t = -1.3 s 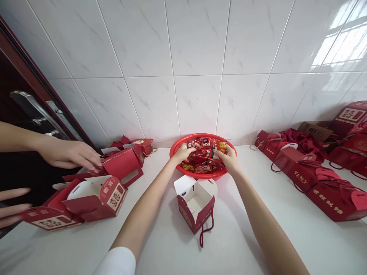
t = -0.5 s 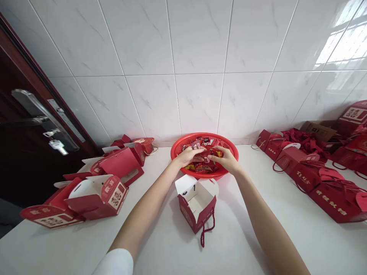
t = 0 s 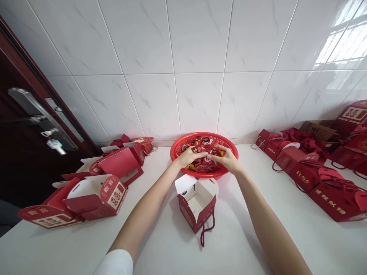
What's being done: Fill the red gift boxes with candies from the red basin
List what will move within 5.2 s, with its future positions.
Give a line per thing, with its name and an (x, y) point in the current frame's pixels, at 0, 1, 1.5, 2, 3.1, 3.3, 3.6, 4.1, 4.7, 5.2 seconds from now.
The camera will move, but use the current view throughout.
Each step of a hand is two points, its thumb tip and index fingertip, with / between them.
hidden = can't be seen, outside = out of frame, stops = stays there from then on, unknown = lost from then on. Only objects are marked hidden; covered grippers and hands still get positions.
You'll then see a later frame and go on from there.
small red gift box with cord handles: (197, 204) (197, 204) (197, 204) (197, 210) (197, 212) (196, 211) (190, 213) (192, 210) (196, 208) (196, 208)
red and yellow candy packet: (218, 154) (227, 156) (219, 161) (198, 181) (208, 175) (208, 172) (192, 187) (186, 198) (203, 191) (195, 206)
red candy packet with round white emblem: (209, 158) (207, 171) (204, 179) (193, 211) (193, 211) (193, 211) (193, 211) (193, 211) (193, 211) hidden
small dark red wrapped candy: hidden (192, 175) (198, 206) hidden hidden hidden hidden hidden hidden hidden
left hand: (211, 154)/(209, 152) (199, 181)/(193, 183) (199, 190)/(201, 179) (182, 212)/(188, 191) (195, 218)/(193, 217) (186, 209)/(189, 205) (177, 206)/(181, 193) (178, 216)/(182, 197) (181, 217)/(191, 185) (179, 218)/(189, 182)
right hand: (208, 154)/(208, 150) (211, 160)/(215, 157) (206, 165)/(208, 163) (191, 189)/(194, 185) (200, 173)/(202, 171) (200, 169)/(203, 168) (193, 176)/(197, 169) (190, 187)/(190, 184) (206, 181)/(200, 182) (204, 186)/(203, 190)

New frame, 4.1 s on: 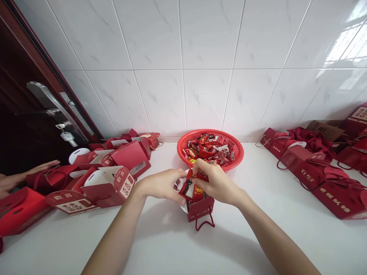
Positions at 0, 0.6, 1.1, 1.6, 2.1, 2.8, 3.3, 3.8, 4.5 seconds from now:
red and yellow candy packet: (196, 189) (210, 184) (202, 198) (202, 198) (202, 198) hidden hidden hidden hidden
left hand: (187, 206)/(189, 189) (189, 207)/(197, 178) (188, 208)/(196, 176) (197, 181)/(195, 176) (196, 185)/(197, 179) (193, 209)/(202, 190) (204, 196)/(198, 192) (206, 192)/(199, 190) (201, 178)/(196, 185)
right hand: (198, 179)/(199, 177) (212, 175)/(207, 175) (210, 180)/(210, 184) (217, 182)/(217, 182) (214, 202)/(218, 194) (212, 193)/(210, 180) (208, 201)/(205, 196) (210, 197)/(209, 188) (216, 209)/(222, 208)

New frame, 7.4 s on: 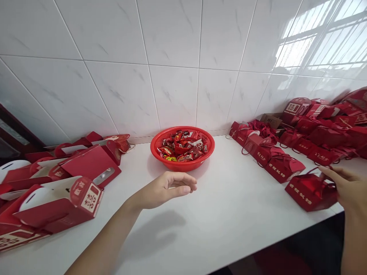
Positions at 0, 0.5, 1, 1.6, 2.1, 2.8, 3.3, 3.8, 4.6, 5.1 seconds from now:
small red gift box with cord handles: (311, 191) (299, 187) (285, 182) stops
tall red gift box with a window: (93, 167) (93, 167) (93, 167) (93, 167) (101, 167) (169, 196) (178, 183) stops
left hand: (193, 189)/(197, 186) (192, 196)/(198, 192) (186, 186)/(191, 181) (57, 169)/(57, 166) (86, 157)/(83, 162) (156, 166)/(148, 180) (171, 163)/(165, 173) (164, 152)/(169, 166) (183, 168)/(180, 164) (182, 167)/(185, 162)

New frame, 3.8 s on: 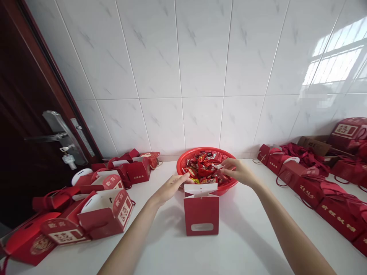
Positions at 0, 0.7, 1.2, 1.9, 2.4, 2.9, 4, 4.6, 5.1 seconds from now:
left hand: (191, 173)/(193, 188) (206, 191)/(203, 186) (205, 190)/(209, 184) (213, 165)/(208, 165) (216, 164)/(213, 159) (213, 160)/(209, 161) (208, 153)/(211, 162) (205, 149)/(202, 159) (203, 149)/(204, 159)
right hand: (220, 172)/(219, 171) (211, 165)/(213, 163) (218, 159)/(215, 155) (213, 158)/(212, 159) (221, 159)/(225, 160) (208, 168)/(214, 168) (210, 161)/(210, 161) (209, 183)/(210, 177) (217, 155)/(220, 163)

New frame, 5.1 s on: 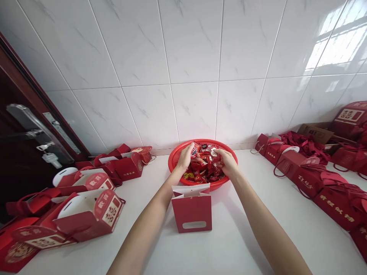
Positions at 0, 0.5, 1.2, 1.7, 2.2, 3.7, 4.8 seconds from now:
handful of red wrapped candies: (216, 155) (214, 160) (226, 152) (229, 154) (227, 155) (223, 157) (208, 169)
left hand: (196, 142)/(198, 152) (203, 148)/(201, 157) (216, 170)/(218, 169) (210, 177)/(215, 170) (191, 161)/(192, 161) (198, 164)/(197, 170) (194, 158)/(192, 151)
right hand: (212, 148)/(215, 156) (208, 152)/(212, 156) (226, 144)/(231, 154) (230, 145)/(233, 153) (229, 142)/(228, 151) (222, 144)/(222, 149) (201, 161)/(203, 170)

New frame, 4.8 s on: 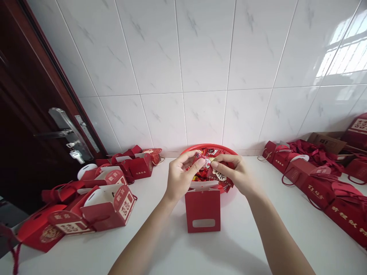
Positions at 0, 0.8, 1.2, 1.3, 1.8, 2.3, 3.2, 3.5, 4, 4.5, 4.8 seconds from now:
handful of red wrapped candies: (217, 170) (216, 181) (215, 183) (215, 183) (218, 180) (240, 183) (228, 191) (213, 185) (209, 184) (227, 178) (217, 178)
left hand: (204, 159)/(202, 153) (202, 162)/(201, 159) (202, 161)/(198, 160) (202, 162)/(197, 161) (201, 163)/(195, 157) (199, 194)/(203, 196) (202, 204)/(208, 192) (203, 202)/(207, 194) (205, 205)/(209, 197) (204, 204)/(209, 192) (204, 203)/(211, 192)
right hand: (211, 162)/(211, 171) (205, 177)/(211, 190) (203, 177)/(208, 188) (204, 176)/(209, 187) (209, 170)/(212, 181) (227, 176)/(234, 189) (216, 183)/(221, 193) (204, 179)/(214, 184) (194, 191)/(214, 184) (221, 166)/(216, 168) (211, 175)/(211, 171)

